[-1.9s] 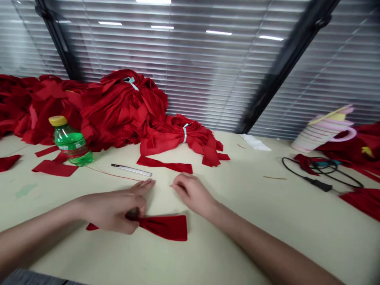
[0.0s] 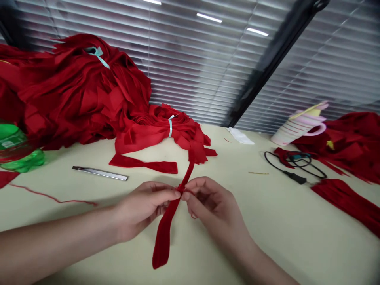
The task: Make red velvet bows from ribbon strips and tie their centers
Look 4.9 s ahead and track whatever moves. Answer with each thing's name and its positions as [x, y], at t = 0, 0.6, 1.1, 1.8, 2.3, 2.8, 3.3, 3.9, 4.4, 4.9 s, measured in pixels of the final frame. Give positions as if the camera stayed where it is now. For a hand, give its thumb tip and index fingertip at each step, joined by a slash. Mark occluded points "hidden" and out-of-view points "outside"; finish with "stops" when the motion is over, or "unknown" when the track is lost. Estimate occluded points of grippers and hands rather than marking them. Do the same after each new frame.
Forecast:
red velvet bow: [179, 192] [176, 189] [177, 191] [181, 196] [183, 197] [183, 197] [184, 189] [182, 190] [186, 233] [175, 202]
short red thread: [188, 191] [182, 191] [181, 193] hidden hidden hidden hidden hidden hidden hidden
right hand: [183, 194]/[182, 192] [183, 189]/[185, 199] [182, 191]/[182, 198] [181, 198]/[189, 205] [181, 199]/[189, 209] [182, 200]/[187, 208] [190, 190]/[188, 202] [191, 197]/[198, 205] [189, 215]/[196, 222] [185, 217]/[179, 222]

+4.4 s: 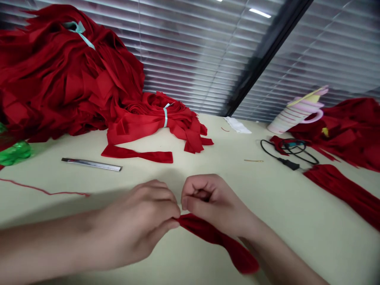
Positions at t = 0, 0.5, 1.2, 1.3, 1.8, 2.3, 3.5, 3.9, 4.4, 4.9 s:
red velvet bow: [179, 219] [169, 190] [169, 179] [169, 178] [169, 176] [171, 206] [170, 177] [170, 175] [170, 176] [167, 208]
left hand: [177, 220]/[179, 230] [164, 190]/[165, 201] [174, 179]/[172, 183] [175, 178]/[173, 181] [173, 177]/[169, 181] [169, 205]/[172, 209] [171, 178]/[171, 183] [174, 175]/[171, 180] [172, 174]/[173, 180] [162, 202]/[167, 216]
right hand: [183, 202]/[189, 209] [178, 204]/[172, 209] [181, 187]/[183, 201] [181, 187]/[182, 202] [181, 183]/[181, 196] [182, 184]/[186, 195] [178, 206]/[168, 207] [181, 184]/[182, 195] [184, 182]/[185, 193] [175, 203]/[177, 213]

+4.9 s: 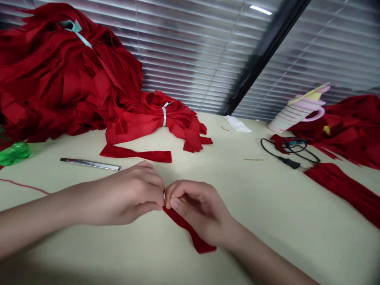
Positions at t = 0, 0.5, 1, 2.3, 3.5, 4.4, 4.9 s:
red velvet bow: [164, 207] [164, 188] [168, 180] [167, 200] [169, 181] [173, 185] [174, 188]
left hand: [160, 202]/[164, 216] [159, 187]/[160, 195] [164, 181]/[169, 182] [163, 197]/[169, 209] [159, 191]/[166, 198] [171, 186]/[174, 189] [176, 186]/[177, 191]
right hand: [172, 202]/[174, 213] [177, 214]/[164, 219] [181, 210]/[163, 212] [177, 189]/[178, 198] [165, 191]/[167, 206] [176, 192]/[175, 212] [175, 193]/[179, 212]

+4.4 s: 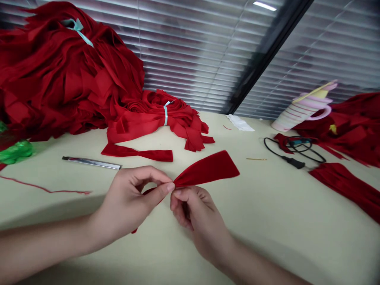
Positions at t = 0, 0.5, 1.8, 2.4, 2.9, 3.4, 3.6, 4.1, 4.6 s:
red velvet bow: [174, 184] [175, 187] [174, 190] [175, 191] [178, 199] [178, 240] [182, 213] [165, 195] [163, 205]
left hand: [172, 185]/[175, 189] [177, 185]/[178, 190] [172, 193]/[173, 208] [174, 195]/[188, 205] [180, 196]/[199, 201] [190, 228]/[205, 259] [183, 215]/[192, 234] [168, 198]/[165, 199] [165, 208]/[158, 213]
right hand: [177, 192]/[176, 211] [176, 193]/[180, 211] [180, 196]/[186, 213] [182, 195]/[188, 209] [179, 201]/[185, 211] [171, 201]/[182, 193] [190, 162]/[193, 170] [200, 153]/[197, 153] [177, 185]/[183, 161]

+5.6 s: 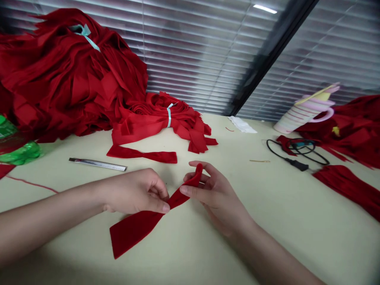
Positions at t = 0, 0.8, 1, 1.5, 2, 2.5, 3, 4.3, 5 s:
red velvet bow: [169, 204] [157, 192] [147, 179] [142, 166] [141, 163] [136, 163] [134, 163] [135, 164] [137, 164]
slim metal utility knife: [98, 164] [98, 164] [98, 164] [89, 156] [89, 157] [84, 154] [80, 151] stops
left hand: [173, 207]/[163, 211] [148, 244]/[155, 195] [138, 229]/[145, 185] [129, 210]/[137, 167] [127, 195]/[112, 160] [122, 194]/[105, 156] [118, 162]/[123, 168] unknown
right hand: [182, 188]/[192, 165] [172, 179]/[179, 175] [168, 179]/[173, 165] [168, 164]/[177, 160] [171, 165]/[166, 165] [171, 165]/[167, 164] [151, 169]/[144, 166] [170, 165]/[166, 164] [173, 167]/[169, 171]

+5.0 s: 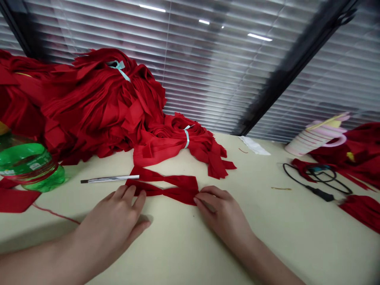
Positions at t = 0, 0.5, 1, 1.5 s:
red velvet bow: [162, 192] [163, 192] [163, 183] [163, 178]
slim metal utility knife: [110, 179] [125, 172] [115, 166] [115, 166]
left hand: [144, 218]/[145, 196] [115, 174]/[119, 178] [114, 170]/[113, 166] [114, 173]/[112, 167]
right hand: [200, 198]/[194, 200] [190, 193]/[186, 187] [168, 186]/[167, 190] [164, 180]/[165, 180]

